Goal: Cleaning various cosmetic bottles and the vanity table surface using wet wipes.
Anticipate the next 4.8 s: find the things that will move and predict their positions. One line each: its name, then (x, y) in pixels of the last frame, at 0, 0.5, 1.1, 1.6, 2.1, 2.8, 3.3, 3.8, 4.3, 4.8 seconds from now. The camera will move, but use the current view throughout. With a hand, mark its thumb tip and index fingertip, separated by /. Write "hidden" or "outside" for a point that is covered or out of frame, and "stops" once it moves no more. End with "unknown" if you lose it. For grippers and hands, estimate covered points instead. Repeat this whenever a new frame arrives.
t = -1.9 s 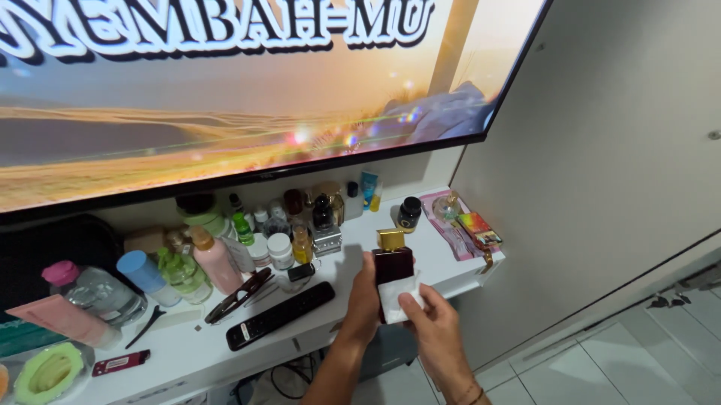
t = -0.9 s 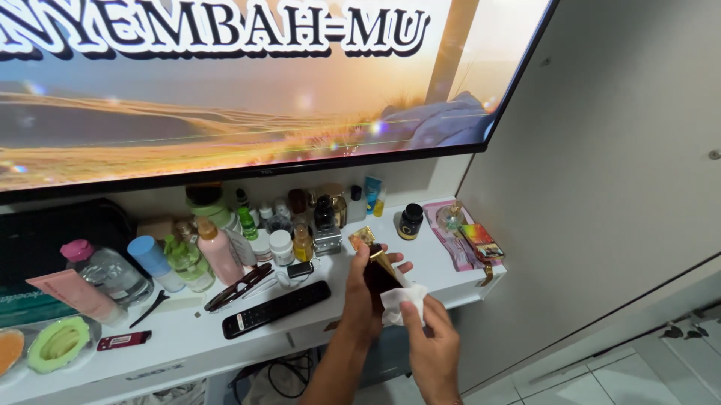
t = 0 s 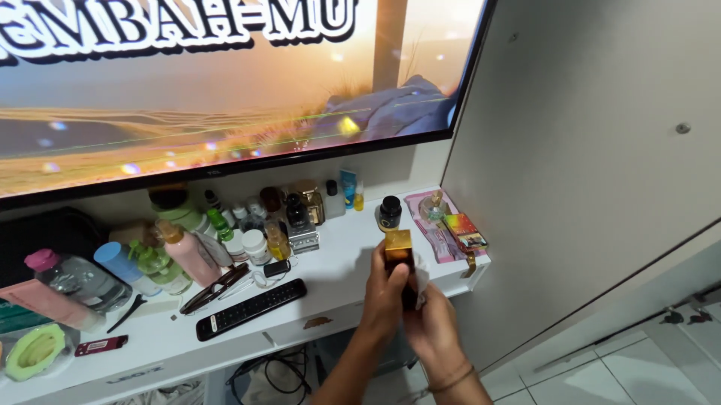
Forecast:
dark perfume bottle with gold cap: (400, 266) (392, 251) (405, 230) (404, 230) (396, 235) stops
white wet wipe: (420, 281) (408, 282) (413, 286) (406, 291) (379, 297) (354, 287) (364, 230) (340, 239) (337, 239) (376, 275)
round black perfume bottle: (296, 210) (296, 210) (296, 210) (296, 210) (296, 210) (292, 204) (341, 239) (333, 241) (336, 242) (355, 257)
left hand: (407, 270)/(398, 242) (393, 264)/(396, 224) (407, 246)/(396, 218) (404, 251)/(392, 220) (313, 232)/(321, 259) (297, 209)/(286, 192) (316, 221)/(321, 218) (317, 222)/(326, 219) (326, 221)/(330, 211) (364, 262)/(360, 236)
right hand: (420, 278)/(406, 270) (412, 276)/(396, 267) (427, 279)/(409, 274) (420, 285)/(401, 283) (393, 285)/(380, 287) (368, 279)/(355, 275) (363, 249)/(368, 241) (348, 254)/(348, 244) (352, 260)/(349, 246) (380, 252)/(365, 250)

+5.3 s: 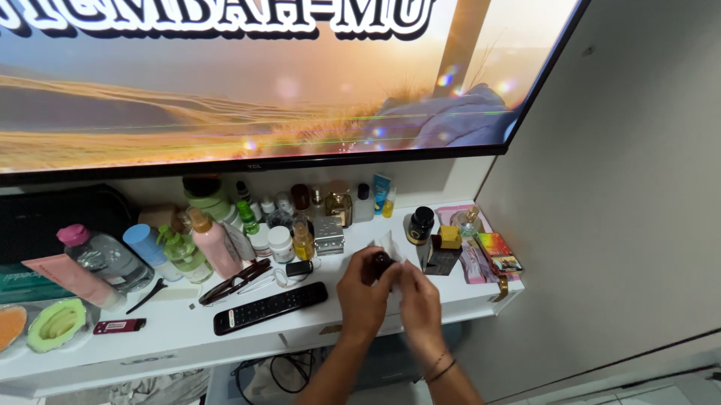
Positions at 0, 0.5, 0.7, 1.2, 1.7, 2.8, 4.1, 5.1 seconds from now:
white wet wipe: (393, 250) (410, 309) (417, 317) (415, 317) (395, 311) (382, 288) (387, 258) (432, 283)
round black perfume bottle: (377, 267) (404, 259) (411, 246) stops
clear square perfume bottle with silver top: (328, 235) (328, 235) (328, 235) (328, 235) hidden (359, 232) (379, 267) (398, 270)
left hand: (405, 272)/(391, 255) (415, 262)/(405, 244) (420, 250)/(413, 233) (415, 252)/(407, 226) (339, 238)/(332, 223) (358, 246)/(346, 214) (372, 244)/(385, 246) (373, 243)/(401, 253)
right hand: (407, 268)/(394, 267) (424, 291)/(407, 292) (429, 303)/(413, 303) (426, 305)/(412, 306) (406, 295)/(389, 300) (395, 282)/(379, 281) (393, 280)/(392, 266) (427, 278)/(429, 259)

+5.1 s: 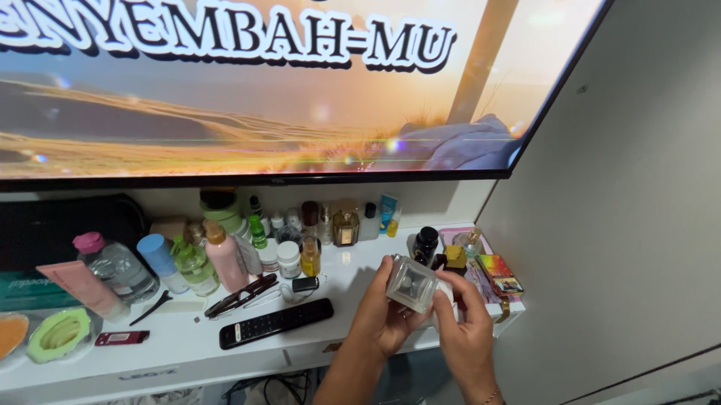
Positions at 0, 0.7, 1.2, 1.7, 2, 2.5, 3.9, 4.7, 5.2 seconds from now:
white wet wipe: (444, 297) (441, 312) (440, 341) (437, 345) (433, 346) (456, 329) (458, 327) (455, 331) (463, 330)
clear square perfume bottle with silver top: (411, 285) (412, 290) (426, 297) (426, 298) (423, 299) (424, 299) (426, 295) (434, 297) (437, 297)
left hand: (385, 259)/(411, 270) (386, 262)/(408, 271) (406, 268)/(415, 268) (405, 259)/(433, 291) (403, 261)/(429, 292) (405, 266)/(421, 282) (404, 265)/(417, 277) (408, 270)/(419, 278) (411, 269)/(422, 275)
right hand: (438, 293)/(440, 274) (428, 307)/(429, 292) (438, 305)/(440, 284) (449, 305)/(446, 292) (445, 308)/(442, 294) (440, 310)/(443, 293) (443, 309)/(448, 297) (443, 313)/(447, 309) (446, 311)/(454, 298)

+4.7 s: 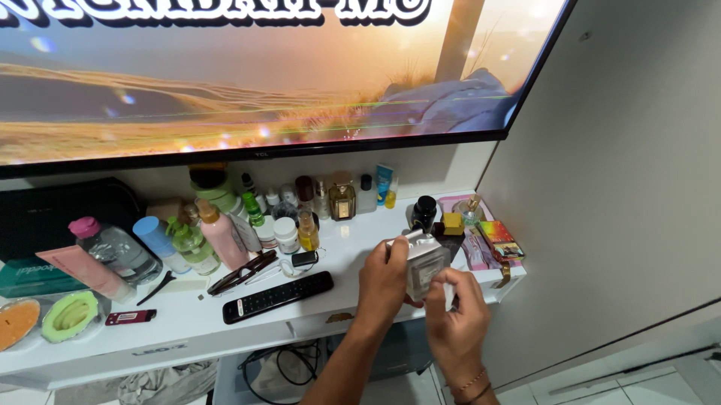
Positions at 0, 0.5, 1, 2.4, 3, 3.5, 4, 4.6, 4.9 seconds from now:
white wet wipe: (448, 296) (456, 294) (455, 294) (473, 301) (482, 300) (487, 301) (483, 297) (473, 297) (465, 307)
clear square perfume bottle with silver top: (426, 264) (429, 264) (433, 261) (447, 268) (452, 267) (453, 266) (453, 265) (446, 268) (426, 275)
left hand: (400, 239)/(413, 247) (403, 237)/(415, 244) (407, 239)/(415, 240) (419, 249)/(426, 247) (426, 248)/(432, 245) (425, 250)/(439, 252) (425, 250)/(436, 251) (414, 251)/(430, 255) (398, 244)/(429, 260)
right hand: (436, 279)/(440, 276) (438, 276)/(446, 264) (440, 282)/(452, 272) (461, 286)/(470, 276) (469, 287)/(472, 283) (476, 278)/(481, 271) (470, 279)/(476, 276) (462, 281)/(464, 278) (479, 275)/(479, 264)

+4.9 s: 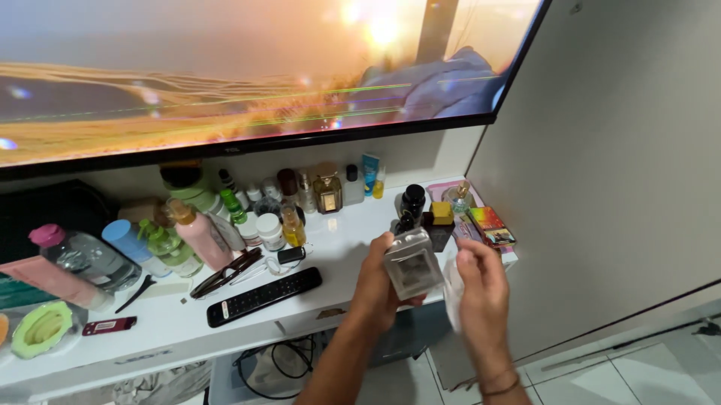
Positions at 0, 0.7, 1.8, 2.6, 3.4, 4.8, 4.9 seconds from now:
white wet wipe: (453, 295) (441, 263) (450, 272) (451, 277) (460, 277) stops
clear square perfume bottle with silver top: (412, 264) (419, 239) (434, 241) (436, 243) (444, 245) stops
left hand: (382, 234)/(415, 249) (387, 245)/(386, 243) (407, 254)/(407, 252) (417, 256)/(414, 260) (419, 256)/(420, 255) (422, 253)/(419, 259) (417, 252)/(414, 258)
right hand: (465, 262)/(466, 250) (404, 263)/(427, 242) (414, 265)/(446, 250) (413, 272)/(449, 254) (426, 268)/(448, 248) (420, 268)/(463, 252) (422, 269)/(462, 250)

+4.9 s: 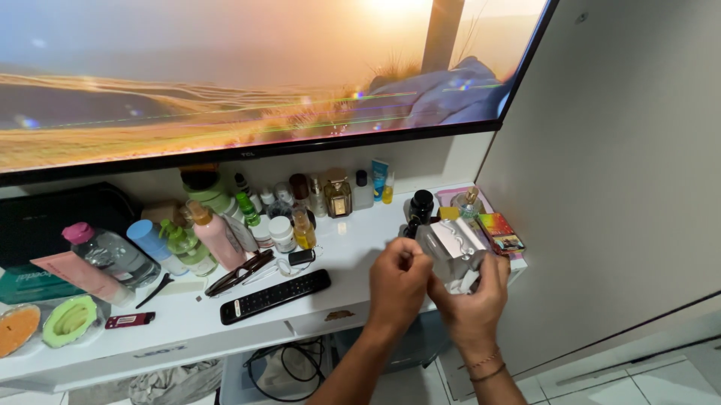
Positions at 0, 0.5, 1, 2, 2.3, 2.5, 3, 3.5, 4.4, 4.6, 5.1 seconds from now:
white wet wipe: (464, 281) (454, 290) (408, 287) (299, 343) (276, 349) (272, 349) (307, 333) (374, 319) (413, 314) (412, 316) (410, 311)
clear square perfume bottle with silver top: (451, 247) (431, 259) (402, 250) (268, 330) (247, 332) (245, 329) (287, 306) (353, 285) (387, 284) (387, 285) (382, 281)
metal tweezers: (258, 272) (258, 272) (258, 272) (258, 272) (258, 272) (260, 272) (329, 246) (390, 274) (427, 277) (425, 276) (416, 273)
left hand: (423, 255)/(420, 261) (421, 238)/(430, 234) (399, 236)/(390, 230) (241, 324)/(249, 322) (218, 324)/(228, 325) (218, 317)/(233, 316) (266, 290)/(283, 289) (338, 270)/(341, 267) (378, 272)/(373, 272) (377, 270)/(372, 271) (375, 264)/(372, 268)
right hand: (428, 272)/(468, 255) (450, 261)/(439, 234) (428, 254)/(431, 243) (267, 272)/(269, 267) (263, 271)/(265, 270) (268, 273)/(266, 271) (325, 264)/(325, 256) (387, 285)/(392, 264) (420, 288)/(424, 269) (416, 288)/(420, 271) (405, 281)/(404, 270)

